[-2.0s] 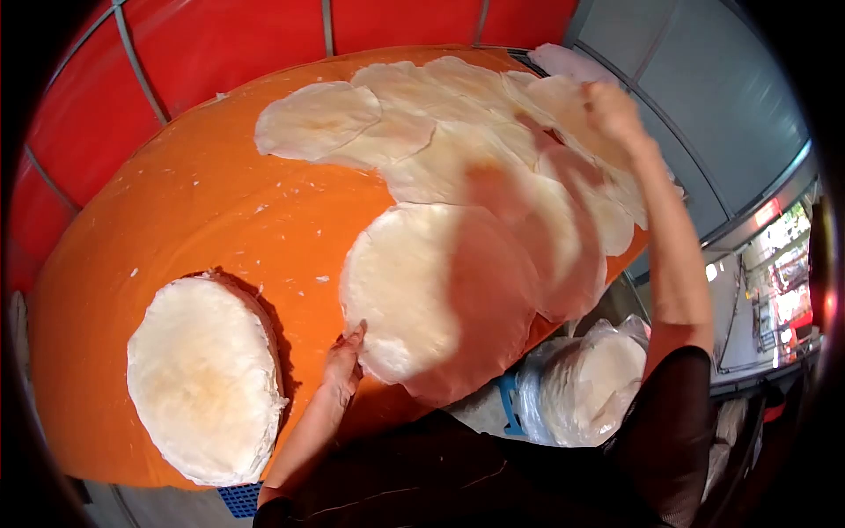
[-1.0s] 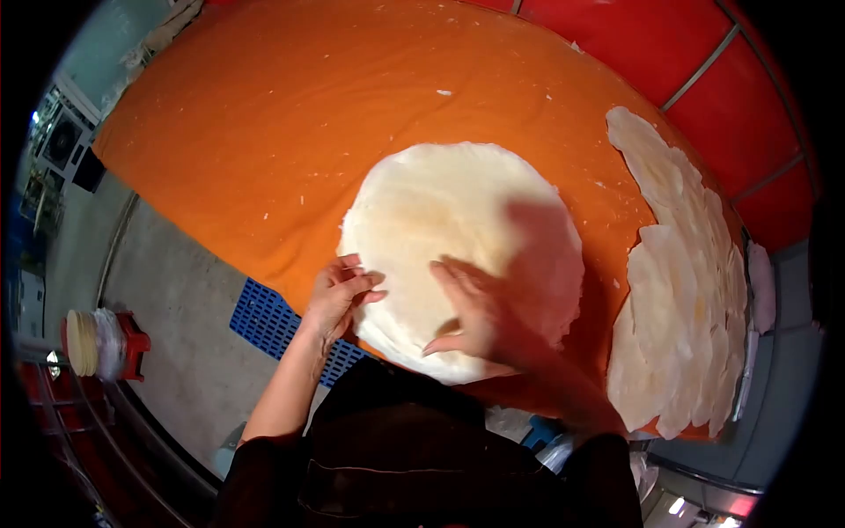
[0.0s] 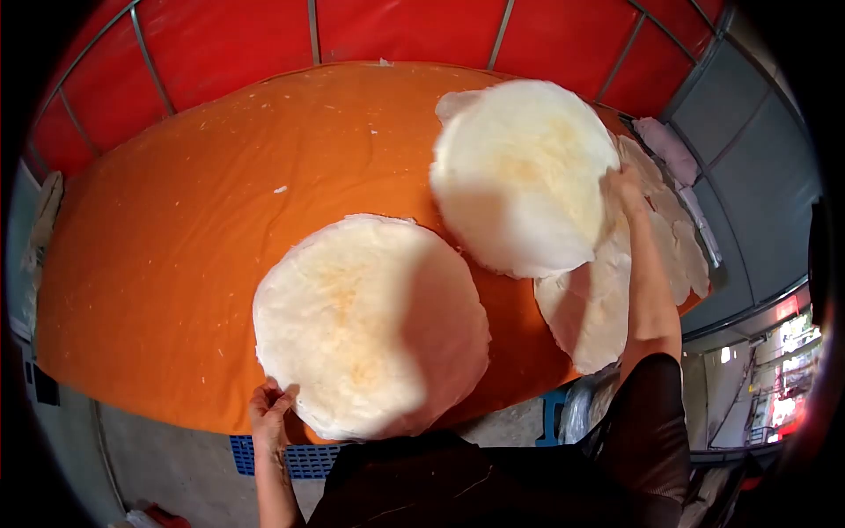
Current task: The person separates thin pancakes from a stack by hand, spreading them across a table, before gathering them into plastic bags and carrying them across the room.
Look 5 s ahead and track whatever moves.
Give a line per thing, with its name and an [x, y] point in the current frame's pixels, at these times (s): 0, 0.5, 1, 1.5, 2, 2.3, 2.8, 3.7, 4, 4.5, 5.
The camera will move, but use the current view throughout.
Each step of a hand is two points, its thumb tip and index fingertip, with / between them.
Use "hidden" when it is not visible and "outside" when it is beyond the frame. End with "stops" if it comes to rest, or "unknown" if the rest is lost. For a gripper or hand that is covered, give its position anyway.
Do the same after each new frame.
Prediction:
thin pancake with golden spot: [526, 178] [557, 209] stops
thin pancake with golden patch: [370, 325] [369, 327] [535, 216] [527, 215] [518, 213] [517, 212] [518, 211] [580, 102] [463, 161] stops
left hand: [289, 395]/[277, 385] [297, 381]/[288, 363] [268, 378]/[229, 360] [517, 239]/[510, 249] [526, 225]/[522, 225] [520, 224]/[520, 224] [517, 222]/[518, 220] [503, 239]/[503, 238] [509, 262]/[481, 235] [681, 266]/[700, 229] [777, 292]/[787, 259]
right hand: [606, 165]/[610, 170] [372, 354]/[360, 308] [521, 236]/[524, 234] [524, 237]/[529, 238] [535, 240]/[528, 222] [530, 241]/[522, 216] [532, 227]/[524, 218] [579, 78]/[573, 67] [493, 161]/[487, 151] [496, 264]/[499, 254] [343, 367]/[344, 347]

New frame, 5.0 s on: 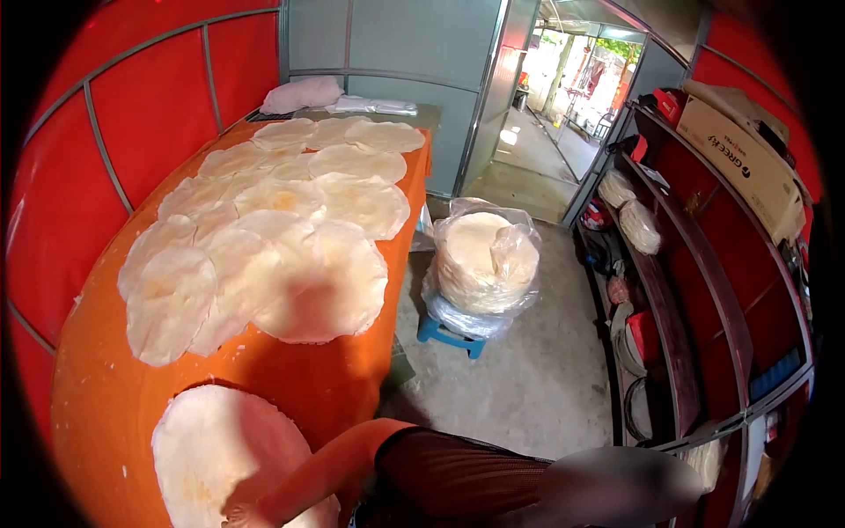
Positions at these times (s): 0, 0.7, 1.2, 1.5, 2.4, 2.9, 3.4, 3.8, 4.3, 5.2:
thick stack of thin pancakes: [238, 469] [238, 469] [238, 469] [238, 469] [238, 469] [238, 469] [238, 469] [238, 469] [238, 469] [248, 482]
thin pale pancake: [238, 469] [233, 464] [243, 473] [240, 478] [170, 377] [376, 161] [327, 208] hidden hidden hidden
thin pancake with orange spot: hidden hidden hidden hidden [244, 495] [237, 465] [228, 471] [227, 493] [221, 502] [218, 273]
left hand: [348, 87]/[336, 53] [221, 471]/[204, 438] outside outside outside outside outside outside outside outside
right hand: outside/[237, 518] outside outside/[204, 527] outside [165, 328]/[164, 322] [422, 167]/[420, 169] [242, 355]/[219, 326] outside/[200, 510] outside/[216, 527] [267, 269]/[273, 262]

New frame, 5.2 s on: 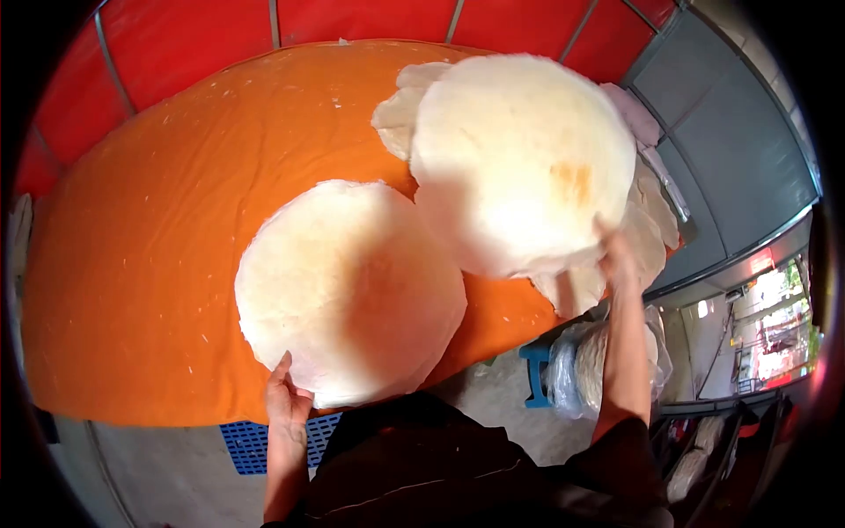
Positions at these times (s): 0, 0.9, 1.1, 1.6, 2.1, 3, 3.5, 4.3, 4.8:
thick stack of thin pancakes: [350, 293] [347, 292] [345, 292] [338, 291] [337, 292] [255, 300] [219, 311] stops
thin pancake with browned center: [350, 290] [409, 92] [406, 152] [333, 194] [333, 194] hidden hidden hidden hidden
thin pancake with orange spot: hidden [336, 289] [327, 287] [304, 289] [307, 291] [381, 242] [418, 269] stops
thin pale pancake: hidden hidden hidden hidden hidden [238, 296] [205, 309] [171, 327] [181, 264]
left hand: [282, 355]/[292, 342] [258, 339]/[262, 330] [261, 337]/[266, 325] [241, 333]/[259, 322] [248, 350]/[263, 310] [158, 300]/[163, 275] [149, 382]/[152, 367] [155, 376]/[151, 365] [155, 379]/[164, 370]
right hand: [595, 221]/[593, 218] [513, 85]/[509, 82] [478, 190]/[493, 175] [284, 374]/[289, 311] [289, 373]/[298, 318] [458, 178]/[466, 169] [400, 258]/[401, 244] [179, 374]/[183, 367] [191, 201]/[195, 204]

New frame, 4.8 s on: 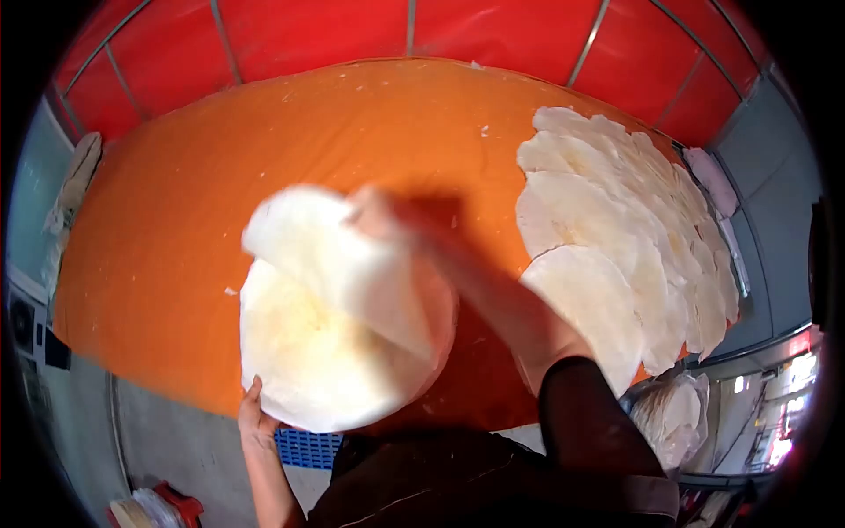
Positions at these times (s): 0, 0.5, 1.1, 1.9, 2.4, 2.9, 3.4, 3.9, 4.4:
thin pale pancake: [343, 271] [513, 180] [524, 175] hidden hidden hidden hidden hidden hidden
thin pancake with golden center: [337, 343] [352, 305] [359, 175] [508, 186] stops
thin pale pancake: hidden hidden [345, 314] [341, 308] [340, 311] [340, 310] [346, 306] [350, 305] [370, 172]
left hand: [256, 378]/[264, 367] [260, 398]/[283, 373] [270, 380]/[262, 371] [284, 381]/[276, 375] [285, 378]/[273, 365] [295, 375]/[281, 364] [308, 364]/[284, 361] [285, 379]/[282, 375] [273, 369]/[274, 362]
right hand: [362, 203]/[364, 207] [513, 172]/[514, 172] [415, 108]/[407, 107] [359, 324]/[356, 293] [304, 374]/[301, 360] [291, 362]/[301, 364] [292, 344]/[297, 352] [301, 327]/[301, 335] [382, 88]/[382, 92]

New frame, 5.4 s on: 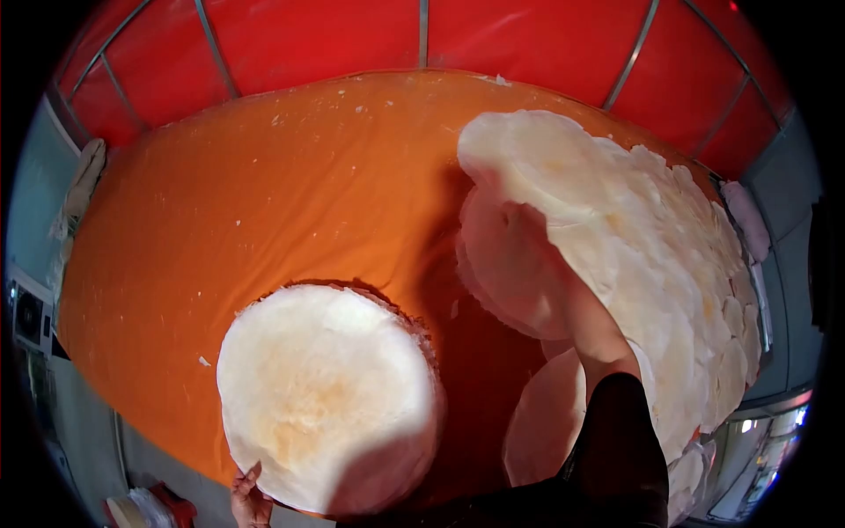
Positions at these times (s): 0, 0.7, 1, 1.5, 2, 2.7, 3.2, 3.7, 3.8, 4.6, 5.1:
thin pale pancake: [535, 165] [520, 173] [522, 108] [446, 153] stops
thin pancake with golden patch: [326, 399] [326, 399] [326, 399] [328, 397] [334, 392] [527, 117] [510, 140] [509, 140] [504, 116] [571, 52] [544, 122]
left hand: [255, 480]/[250, 455] [262, 470]/[259, 450] [258, 474]/[253, 453] [247, 465]/[238, 441] [248, 459]/[254, 452] [248, 460]/[258, 447] [246, 464]/[257, 446] [248, 460]/[262, 450] [244, 463]/[261, 452] [247, 461]/[259, 450] [216, 473]/[237, 445]
right hand: [509, 216]/[515, 214] [556, 153]/[559, 151] [482, 107]/[488, 100] [268, 461]/[242, 385] [266, 459]/[267, 453] [595, 105]/[600, 111] [519, 198]/[524, 177] [534, 154]/[537, 159] [545, 132]/[549, 134] [624, 73]/[628, 81] [397, 284]/[400, 244]

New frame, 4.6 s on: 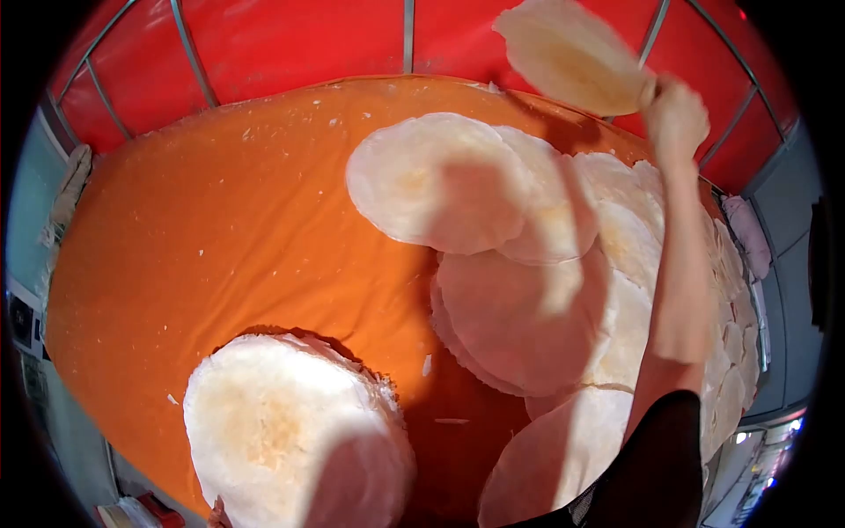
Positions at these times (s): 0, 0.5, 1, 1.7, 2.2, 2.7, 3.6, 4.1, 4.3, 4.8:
thick stack of thin pancakes: [297, 440] [297, 440] [297, 440] [287, 451] [282, 453] [237, 442] [225, 440] stops
thin pancake with golden patch: [574, 57] [540, 136] stops
thin pancake with golden center: [294, 440] [291, 452] [271, 438] [384, 335] stops
thin pancake with brown streaks: hidden hidden outside [211, 499] [222, 489] [327, 489] [423, 489] stops
thin pale pancake: hidden hidden hidden hidden hidden [211, 466] [201, 465] [182, 469] [157, 481] [467, 522]
left hand: [216, 505]/[228, 492] [183, 523]/[202, 495] [221, 501]/[203, 486] [191, 496]/[195, 473] [190, 503]/[196, 479] [146, 459]/[153, 449] [146, 470]/[144, 449] [150, 468]/[148, 447] [155, 464]/[160, 449] [150, 478]/[154, 457]
right hand: [645, 86]/[649, 96] [345, 362]/[351, 310] [163, 490]/[164, 448] outside/[204, 485] [216, 506]/[209, 478] outside [172, 481]/[172, 461] [156, 478]/[163, 468] [148, 473]/[152, 469] outside

